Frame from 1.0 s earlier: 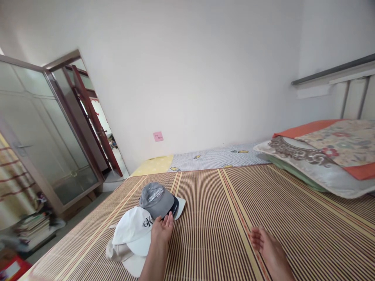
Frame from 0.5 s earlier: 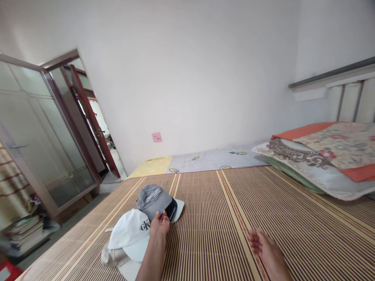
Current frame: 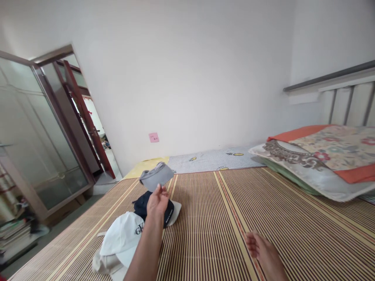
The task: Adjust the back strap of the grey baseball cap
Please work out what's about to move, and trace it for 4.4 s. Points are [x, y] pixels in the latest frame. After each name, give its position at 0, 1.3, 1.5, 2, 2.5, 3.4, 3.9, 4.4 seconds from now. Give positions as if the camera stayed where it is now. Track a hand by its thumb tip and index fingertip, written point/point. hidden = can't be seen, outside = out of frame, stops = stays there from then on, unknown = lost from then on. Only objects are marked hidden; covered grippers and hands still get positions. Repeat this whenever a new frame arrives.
grey baseball cap: [156, 176] [217, 215] [232, 229] [238, 237] [224, 225] [222, 228] [225, 237] [225, 249]
left hand: [159, 183]/[159, 185] [214, 240]/[211, 242] [217, 241]/[216, 246] [226, 252]/[225, 232] [207, 230]/[211, 229] [210, 233]/[210, 228] [209, 245]/[211, 239] unknown
right hand: [249, 231]/[246, 236] [235, 218]/[227, 218] [243, 217]/[236, 216] [251, 227]/[242, 224] [239, 229]/[231, 223] [240, 237]/[237, 230] [245, 256]/[239, 252] [245, 264]/[234, 247]

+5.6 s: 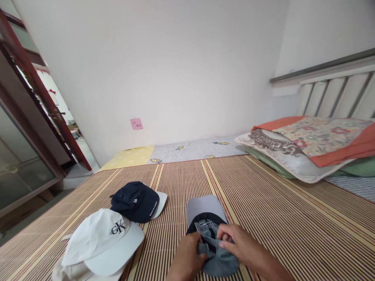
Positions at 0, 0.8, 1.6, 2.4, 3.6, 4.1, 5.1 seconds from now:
grey baseball cap: [211, 233] [214, 231] [210, 224] [208, 221] [213, 231] [213, 232] [214, 235]
left hand: [203, 257]/[202, 248] [205, 229]/[206, 237] [209, 234]/[206, 242] [209, 236]/[207, 239] [204, 228]/[205, 237] [206, 229]/[205, 237] [208, 233]/[205, 236]
right hand: [224, 245]/[219, 243] [223, 234]/[216, 227] [208, 234]/[212, 234] [208, 230]/[213, 233] [214, 223]/[220, 234] [211, 230]/[218, 239] [210, 234]/[218, 244]

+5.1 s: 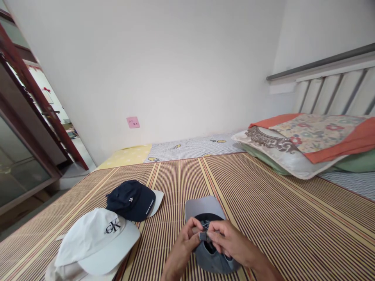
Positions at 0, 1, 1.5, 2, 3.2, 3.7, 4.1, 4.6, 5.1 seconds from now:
grey baseball cap: [209, 233] [213, 235] [213, 234] [209, 233] [213, 236] stops
left hand: [203, 231]/[200, 234] [202, 228]/[198, 235] [205, 230]/[199, 237] [207, 232]/[202, 238] [206, 236]/[197, 238] [208, 242]/[199, 241] stops
right hand: [205, 232]/[213, 241] [223, 220]/[227, 232] [223, 224]/[222, 223] [213, 244]/[204, 235] [226, 233]/[221, 233] [222, 234]/[217, 233] [217, 236]/[214, 237] [217, 226]/[212, 237] [224, 226]/[220, 227]

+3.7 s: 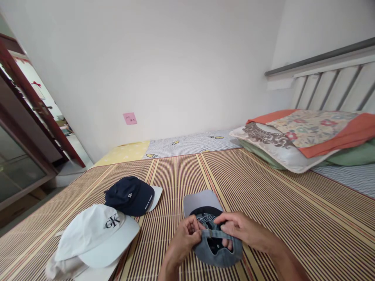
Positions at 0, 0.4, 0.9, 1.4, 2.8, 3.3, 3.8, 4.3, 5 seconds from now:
left hand: [206, 233]/[197, 233] [206, 234]/[198, 233] [206, 235]/[197, 234] [206, 233]/[198, 233] [215, 246]/[215, 240] [215, 239]/[210, 239] [215, 234]/[211, 236] [216, 234]/[213, 238] [214, 230]/[214, 239]
right hand: [219, 226]/[214, 225] [214, 228]/[211, 229] [214, 218]/[210, 229] [221, 218]/[217, 219] [207, 224]/[209, 231] [214, 228]/[215, 233] [217, 229]/[215, 231] [219, 234]/[217, 236] [221, 234]/[214, 236]

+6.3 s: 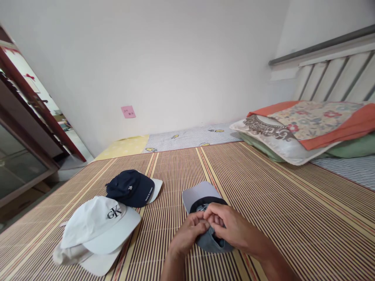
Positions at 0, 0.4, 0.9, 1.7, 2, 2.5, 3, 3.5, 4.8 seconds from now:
left hand: [212, 223]/[216, 226] [210, 220]/[212, 224] [210, 220]/[211, 224] [209, 217]/[211, 221] [210, 220]/[211, 223] [209, 218]/[210, 219] [208, 216]/[205, 220] [212, 225]/[207, 221] [213, 221]/[205, 221]
right hand: [216, 223]/[209, 225] [217, 214]/[216, 220] [213, 222]/[213, 224] [215, 216]/[213, 219] [214, 223]/[211, 223] [215, 222]/[212, 222] [217, 226]/[210, 221] [217, 225]/[212, 221] [218, 221]/[213, 217]

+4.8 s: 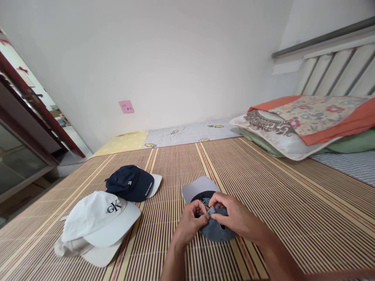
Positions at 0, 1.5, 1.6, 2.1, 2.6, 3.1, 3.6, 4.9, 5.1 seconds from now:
grey baseball cap: [208, 209] [210, 209] [211, 208] [212, 209] [211, 209] [211, 210] [212, 215] [212, 219] [212, 224]
left hand: [212, 214]/[204, 215] [212, 219]/[209, 218] [212, 220]/[210, 219] [214, 225]/[209, 221] [211, 214]/[211, 220] [204, 212]/[201, 218] [218, 235]/[217, 229] [204, 224]/[200, 228] [205, 223]/[202, 229]
right hand: [217, 215]/[212, 211] [221, 210]/[217, 216] [222, 209]/[218, 215] [222, 204]/[222, 210] [221, 203]/[220, 207] [221, 200]/[220, 205] [220, 209]/[219, 212] [215, 210]/[216, 216] [216, 208]/[216, 214]

